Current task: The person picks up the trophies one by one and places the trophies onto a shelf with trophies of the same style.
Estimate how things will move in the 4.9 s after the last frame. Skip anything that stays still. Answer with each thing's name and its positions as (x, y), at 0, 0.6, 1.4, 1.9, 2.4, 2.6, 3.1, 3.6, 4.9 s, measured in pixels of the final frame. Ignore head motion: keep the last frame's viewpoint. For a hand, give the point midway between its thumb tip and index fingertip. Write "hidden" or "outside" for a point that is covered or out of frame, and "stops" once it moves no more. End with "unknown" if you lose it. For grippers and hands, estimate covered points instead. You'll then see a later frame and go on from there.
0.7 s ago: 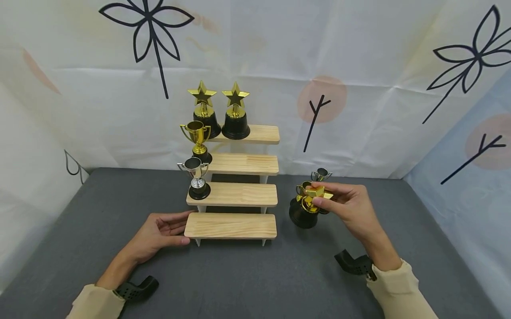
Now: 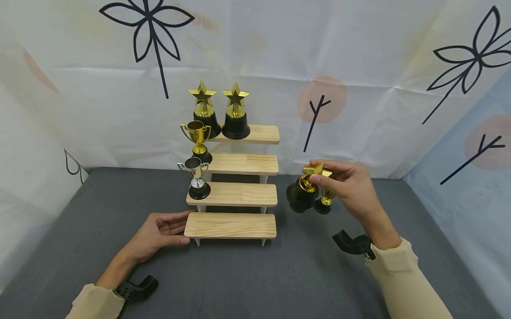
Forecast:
gold star trophy with black base: (306, 186) (300, 168) (294, 137) (283, 122) (276, 123) (272, 122) (269, 120) (267, 118) (267, 115)
right hand: (310, 173) (302, 154) (293, 119) (282, 104) (275, 104) (272, 104) (265, 102) (264, 99) (263, 97)

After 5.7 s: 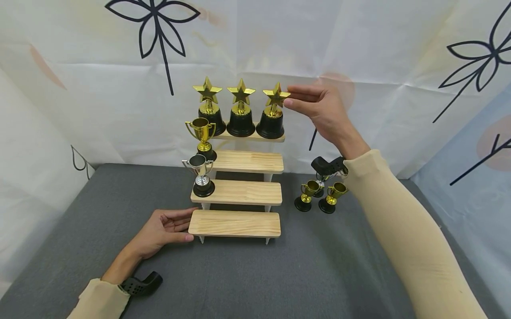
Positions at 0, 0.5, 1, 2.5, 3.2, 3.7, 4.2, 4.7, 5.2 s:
right hand: (287, 94) (295, 103) (299, 113) (302, 156) (313, 179) (318, 187) (332, 184) (357, 176) (354, 182)

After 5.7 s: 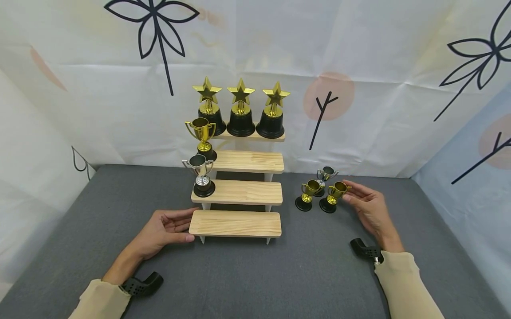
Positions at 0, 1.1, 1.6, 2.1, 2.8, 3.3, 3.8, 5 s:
small gold cup trophy: (333, 197) (333, 196) (333, 197) (334, 197) (339, 192) (344, 188) (349, 186) (349, 172)
right hand: (343, 190) (336, 190) (334, 189) (334, 189) (342, 183) (346, 178) (352, 176) (352, 160)

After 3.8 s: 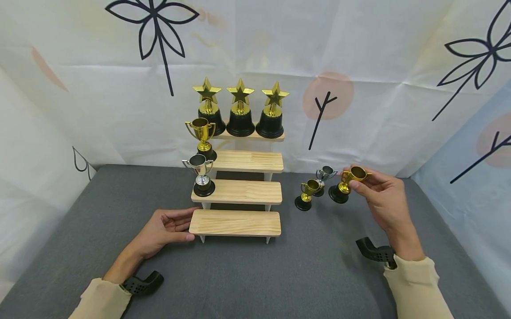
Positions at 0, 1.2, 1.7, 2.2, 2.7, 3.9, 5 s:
small gold cup trophy: (347, 184) (347, 170) (336, 154) (311, 147) (288, 150) (258, 144) (244, 146)
right hand: (351, 175) (351, 159) (339, 144) (313, 136) (287, 138) (255, 130) (239, 133)

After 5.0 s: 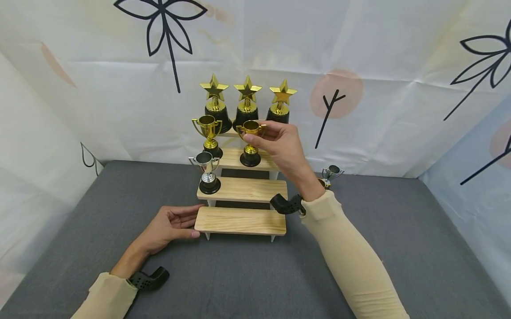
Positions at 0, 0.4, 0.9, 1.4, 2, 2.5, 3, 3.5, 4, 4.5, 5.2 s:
right hand: (246, 131) (242, 130) (240, 130) (240, 129) (239, 130) (239, 131) (244, 131) (255, 133) (267, 142) (279, 150) (296, 161)

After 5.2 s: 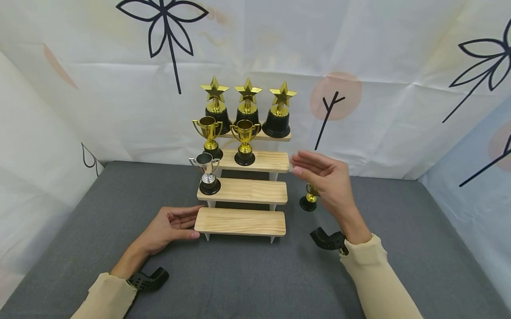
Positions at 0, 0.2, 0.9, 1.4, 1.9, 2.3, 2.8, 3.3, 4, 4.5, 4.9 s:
right hand: (295, 162) (301, 165) (317, 170) (327, 170) (323, 175) (320, 178) (316, 181) (313, 185) stops

